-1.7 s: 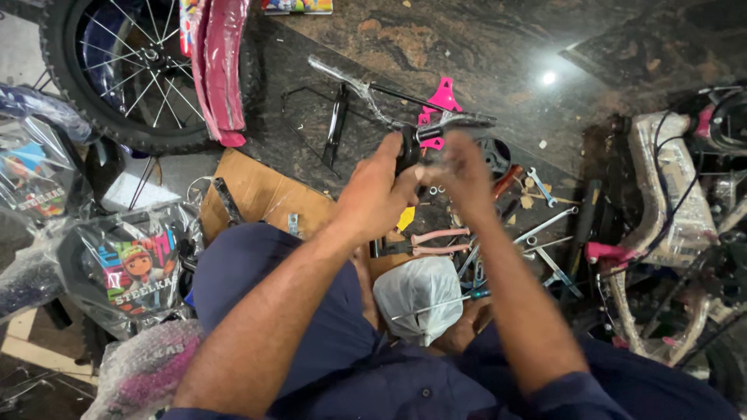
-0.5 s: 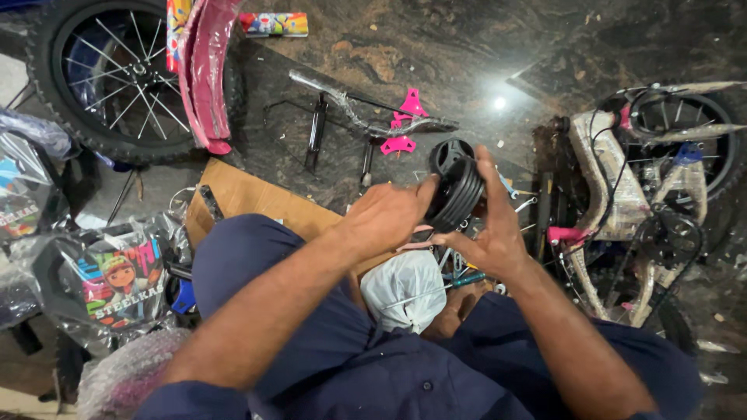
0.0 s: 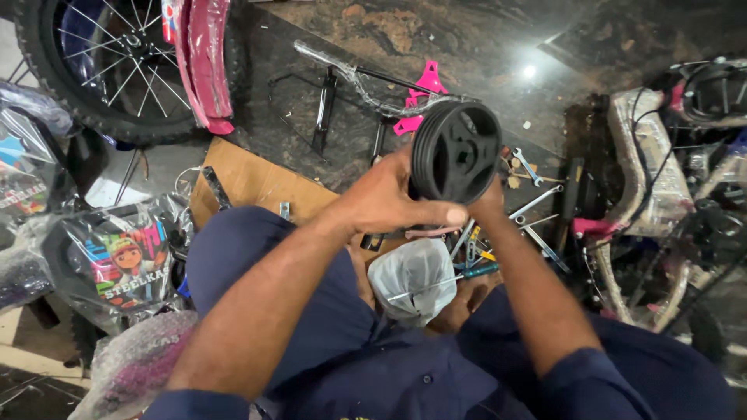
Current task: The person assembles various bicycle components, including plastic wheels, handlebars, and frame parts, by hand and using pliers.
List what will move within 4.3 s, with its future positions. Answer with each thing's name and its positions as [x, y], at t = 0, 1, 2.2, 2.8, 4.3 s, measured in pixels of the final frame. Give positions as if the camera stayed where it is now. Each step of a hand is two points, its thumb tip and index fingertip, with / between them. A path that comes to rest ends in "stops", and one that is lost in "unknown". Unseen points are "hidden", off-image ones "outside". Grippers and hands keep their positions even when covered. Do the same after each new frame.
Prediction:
black plastic training wheel: [456, 153] [416, 144] [418, 152] [419, 155] [437, 197]
black training wheel bracket with axle bolt: [373, 240] hidden [318, 188] [318, 188] [328, 196]
left hand: [451, 205]/[451, 148] [416, 157]/[396, 120] [415, 139]/[399, 108] [415, 142]/[402, 110] [434, 169]/[430, 152]
right hand: [452, 170]/[462, 154] [417, 182]/[419, 170] [422, 194]/[415, 183] [416, 192]/[415, 180] [461, 197]/[463, 188]

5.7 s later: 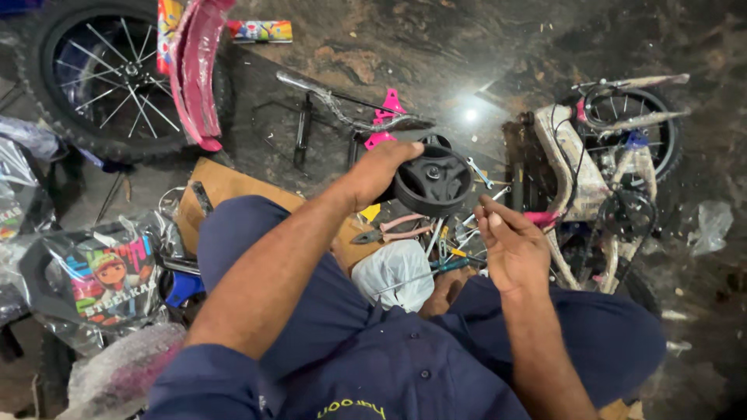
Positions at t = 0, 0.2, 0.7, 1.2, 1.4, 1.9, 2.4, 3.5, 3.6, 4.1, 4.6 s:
black plastic training wheel: [434, 183] [435, 192] [431, 197] [425, 210] [424, 213] [423, 216] [427, 215] [423, 199] [423, 200] [408, 148] [377, 152]
black training wheel bracket with axle bolt: hidden hidden [328, 191] [328, 187] [329, 185] [329, 186] [331, 185] hidden hidden [309, 167] [266, 176]
small metal nut: [481, 207] [486, 222] [466, 197] [445, 202] [432, 198] [420, 206] [431, 209] hidden hidden hidden hidden
left hand: [421, 153]/[427, 171] [422, 158]/[426, 172] [419, 161]/[420, 180] [421, 172]/[406, 189] [422, 174]/[407, 193] [419, 182]/[416, 189] [423, 178]/[415, 191] [418, 207]/[422, 176] [418, 207]/[422, 178] [405, 158]/[395, 121] [374, 171]/[365, 119]
right hand: [495, 221]/[493, 206] [500, 217]/[499, 207] [479, 199]/[490, 178] [447, 209]/[450, 195] [438, 205]/[440, 192] [430, 206]/[423, 199] [438, 225]/[448, 179] [397, 229]/[457, 183] [396, 229]/[456, 182] [416, 206]/[421, 195] [392, 238]/[394, 228]

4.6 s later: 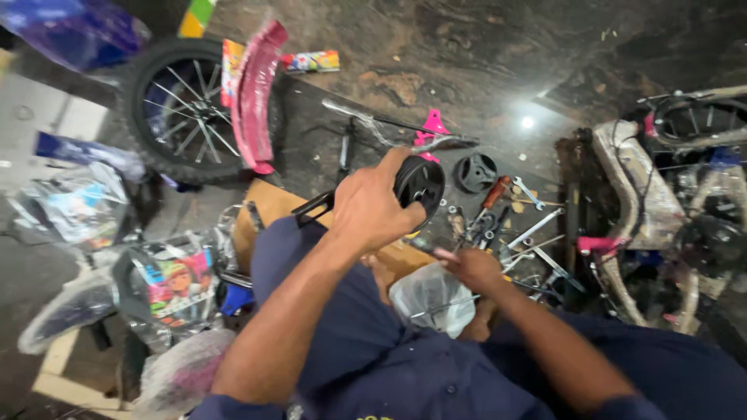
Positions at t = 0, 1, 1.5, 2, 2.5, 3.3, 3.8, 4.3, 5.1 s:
black plastic training wheel: [419, 187] [374, 230] [375, 230] [358, 226] [354, 222] [356, 223] stops
black training wheel bracket with axle bolt: [314, 209] [277, 285] [280, 284] [259, 281] [257, 276] stops
pink-handled pliers: [437, 251] [421, 305] [418, 301] [400, 331] [434, 304] [406, 303] [371, 336] [438, 315] [398, 317]
left hand: [415, 206]/[409, 155] [380, 249]/[364, 200] [381, 248]/[366, 201] [364, 248]/[342, 197] [370, 254]/[328, 187] [361, 241]/[336, 189] [361, 242]/[339, 195] [376, 265]/[329, 192] [371, 262]/[332, 194]
right hand: [445, 265]/[448, 254] [435, 296]/[455, 286] [433, 296]/[454, 290] [428, 313]/[416, 323] [441, 329]/[422, 287] [435, 294]/[442, 284] [455, 249]/[466, 238] [455, 315]/[438, 271] [465, 269]/[422, 234]

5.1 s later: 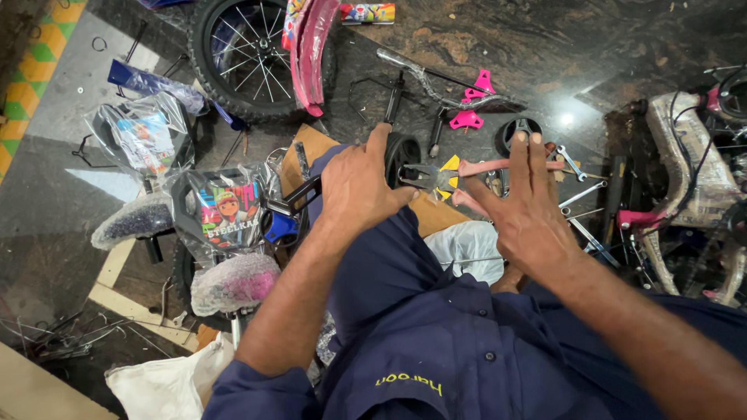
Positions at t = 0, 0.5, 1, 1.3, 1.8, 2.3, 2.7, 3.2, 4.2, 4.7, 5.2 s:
black plastic training wheel: [402, 160] [401, 160] [402, 159] [403, 161] [407, 165] [409, 168] [406, 161] [409, 162] [400, 163] [368, 170] [370, 167]
black training wheel bracket with axle bolt: [303, 194] [303, 190] [303, 192] [303, 195] [306, 193] [308, 195] [306, 193] [315, 202] [306, 211] [293, 198] [295, 173]
pink-handled pliers: [467, 180] [463, 175] [456, 171] [454, 170] [481, 161] hidden [493, 153] hidden [518, 191] [470, 199] [473, 145]
small metal nut: hidden hidden hidden hidden hidden hidden hidden hidden [403, 170] [373, 174] [373, 171]
left hand: [412, 195]/[381, 125] [412, 196]/[382, 125] [415, 193]/[382, 126] [418, 194]/[384, 124] [413, 201]/[388, 122] [415, 198]/[390, 126] [414, 188]/[386, 123] [417, 188]/[389, 123] [421, 199]/[376, 124] [379, 184]/[335, 138] [367, 183]/[335, 141]
right hand: [503, 208]/[465, 169] [488, 202]/[467, 180] [473, 197]/[486, 167] [478, 200]/[478, 167] [494, 237]/[475, 181] [476, 208]/[484, 177] [491, 191]/[492, 162] [473, 207]/[485, 175] [494, 242]/[496, 220] [448, 218]/[456, 209] [473, 152]/[473, 148]

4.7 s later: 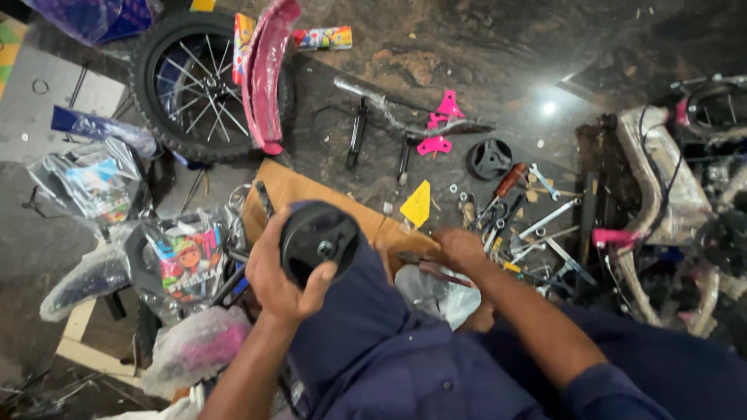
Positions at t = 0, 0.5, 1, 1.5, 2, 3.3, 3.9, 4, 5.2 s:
black plastic training wheel: [320, 245] [323, 239] [336, 243] [323, 253] [315, 260] [339, 281] [352, 279] [352, 279] [338, 307]
black training wheel bracket with axle bolt: [235, 288] [236, 258] [235, 276] [237, 303] [234, 314] [251, 307] [246, 297] [245, 297] hidden
pink-handled pliers: [434, 267] [443, 222] stops
pink three-pronged wheel cap: [434, 145] [444, 155] [356, 248] [282, 321] [278, 330] [322, 330] [325, 327] [325, 324] [326, 346]
left hand: [332, 262]/[283, 210] [316, 264]/[287, 206] [336, 299]/[305, 200] [335, 270]/[297, 216] [329, 275]/[295, 224] [338, 319]/[315, 274] [381, 337]/[333, 270] [380, 324]/[332, 270] [360, 352]/[315, 300]
right hand: [429, 248]/[437, 238] [454, 174]/[454, 169] [404, 254]/[413, 206] [344, 293]/[355, 249] [344, 293]/[350, 251] [380, 273]/[369, 240] [350, 301]/[343, 240] [347, 299]/[341, 244] [383, 315]/[373, 262]

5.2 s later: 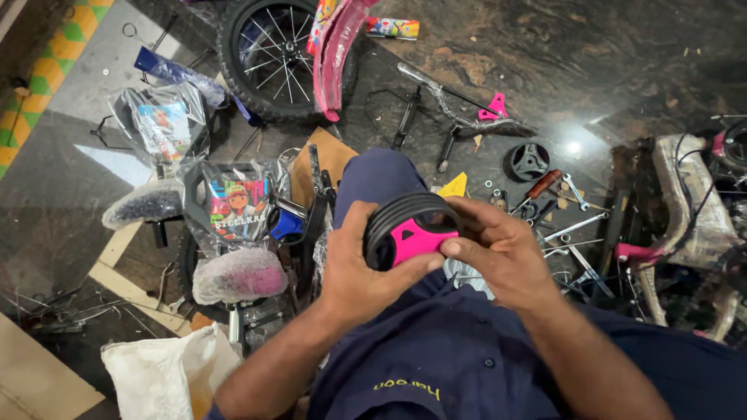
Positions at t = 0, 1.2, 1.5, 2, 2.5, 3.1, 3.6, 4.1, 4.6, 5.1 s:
black plastic training wheel: [412, 231] [321, 229] [328, 218] [345, 195] [370, 161] stops
pink three-pronged wheel cap: [419, 241] [317, 233] [323, 224] [337, 203] [355, 175] stops
black training wheel bracket with axle bolt: [406, 119] [406, 119] [406, 119] [406, 119] [406, 119] [395, 130] [386, 146] [476, 111] [507, 144] [513, 147]
small metal washer: hidden [511, 170] [511, 170] [511, 170] [511, 170] [511, 170] [516, 166] [521, 162] [526, 158] [536, 151]
left hand: [437, 261]/[399, 215] [303, 234]/[270, 236] [304, 221]/[274, 211] [308, 213]/[289, 200] [340, 150]/[324, 142] [407, 138]/[394, 124] [403, 129]/[396, 124] [476, 104]/[483, 78] [513, 146]/[510, 134] [513, 148]/[512, 135]
right hand: [447, 248]/[439, 205] [511, 234]/[514, 231] [543, 224]/[546, 222] [558, 230]/[562, 228] [476, 276]/[479, 264] [518, 212]/[533, 195] [486, 190]/[484, 186] [478, 195]/[477, 188] [528, 164]/[531, 158] [542, 156]/[550, 146]

